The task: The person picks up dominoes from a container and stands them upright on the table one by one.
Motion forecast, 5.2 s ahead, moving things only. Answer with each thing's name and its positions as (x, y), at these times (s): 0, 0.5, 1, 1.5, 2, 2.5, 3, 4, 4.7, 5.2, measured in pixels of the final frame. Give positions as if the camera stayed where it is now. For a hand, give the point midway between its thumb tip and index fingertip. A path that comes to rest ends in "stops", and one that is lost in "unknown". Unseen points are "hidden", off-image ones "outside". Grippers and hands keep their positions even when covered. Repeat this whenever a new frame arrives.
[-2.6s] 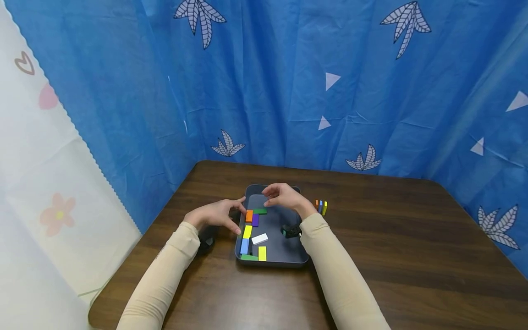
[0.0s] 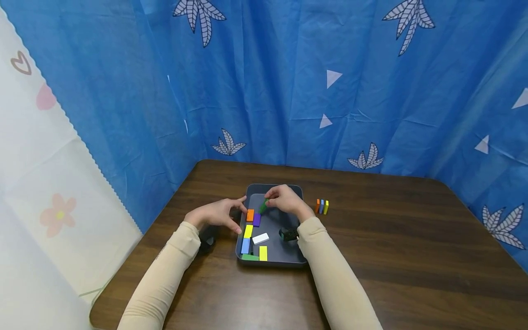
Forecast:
green domino: (264, 206) (269, 198) (287, 189) (306, 185) (333, 187) (338, 194) (335, 200) (331, 206) stops
right hand: (264, 202) (271, 193) (288, 183) (309, 178) (335, 181) (340, 189) (337, 195) (333, 202) (332, 203) (331, 193)

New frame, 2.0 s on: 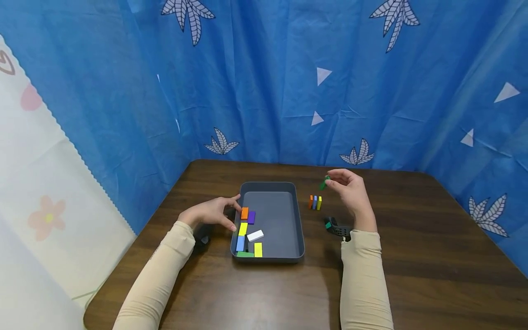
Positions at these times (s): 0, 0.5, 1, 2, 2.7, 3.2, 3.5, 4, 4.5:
green domino: (324, 182) (330, 190) (327, 196) (324, 202) stops
right hand: (327, 177) (331, 184) (329, 191) (326, 198) (325, 199) (323, 189) (309, 180) (271, 188) (254, 210)

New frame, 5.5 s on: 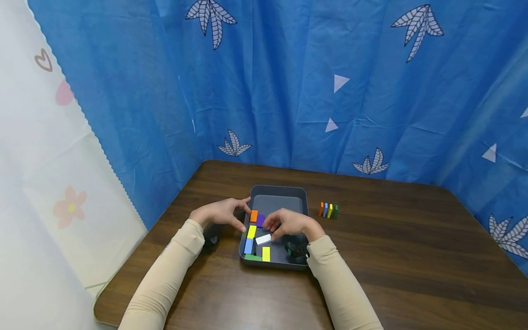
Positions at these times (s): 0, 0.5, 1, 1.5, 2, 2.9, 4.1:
white domino: (263, 239) (263, 239) (263, 238) (263, 239) (264, 237) (272, 217) (310, 197)
right hand: (266, 236) (267, 239) (267, 241) (268, 241) (269, 239) (277, 218) (315, 194)

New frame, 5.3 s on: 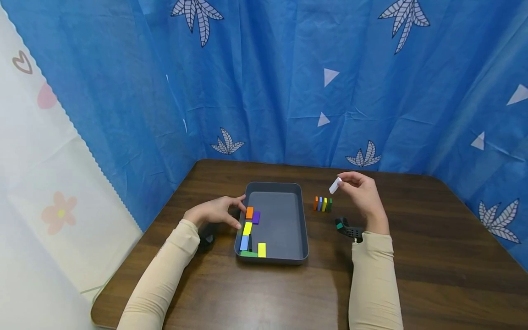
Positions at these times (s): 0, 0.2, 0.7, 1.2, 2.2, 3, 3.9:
white domino: (335, 185) (338, 186) (340, 190) (339, 195) (335, 204) stops
right hand: (339, 180) (342, 181) (345, 185) (344, 192) (338, 201) (336, 203) (330, 179)

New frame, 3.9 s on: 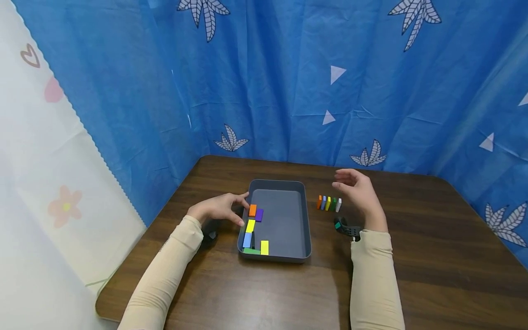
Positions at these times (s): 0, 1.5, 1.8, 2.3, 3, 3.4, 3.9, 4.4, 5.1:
purple domino: (259, 214) (259, 214) (259, 215) (260, 215) (264, 202) (266, 195) (281, 193) (314, 184) (353, 184)
right hand: (335, 179) (257, 214) (257, 217) (257, 218) (262, 205) (265, 198) (276, 196) (310, 184) (350, 184)

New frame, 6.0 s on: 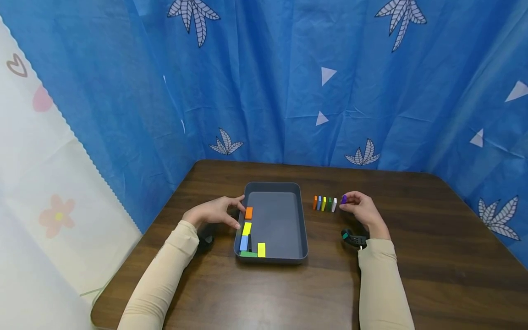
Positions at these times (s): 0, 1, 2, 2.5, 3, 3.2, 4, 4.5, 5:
orange domino: (248, 213) (248, 213) (248, 213) (248, 213) (248, 213) (249, 213) (250, 210) (254, 202) (259, 195)
right hand: (343, 204) (340, 209) (306, 178) (257, 191) (248, 208) (248, 211) (249, 213) (254, 205) (256, 196)

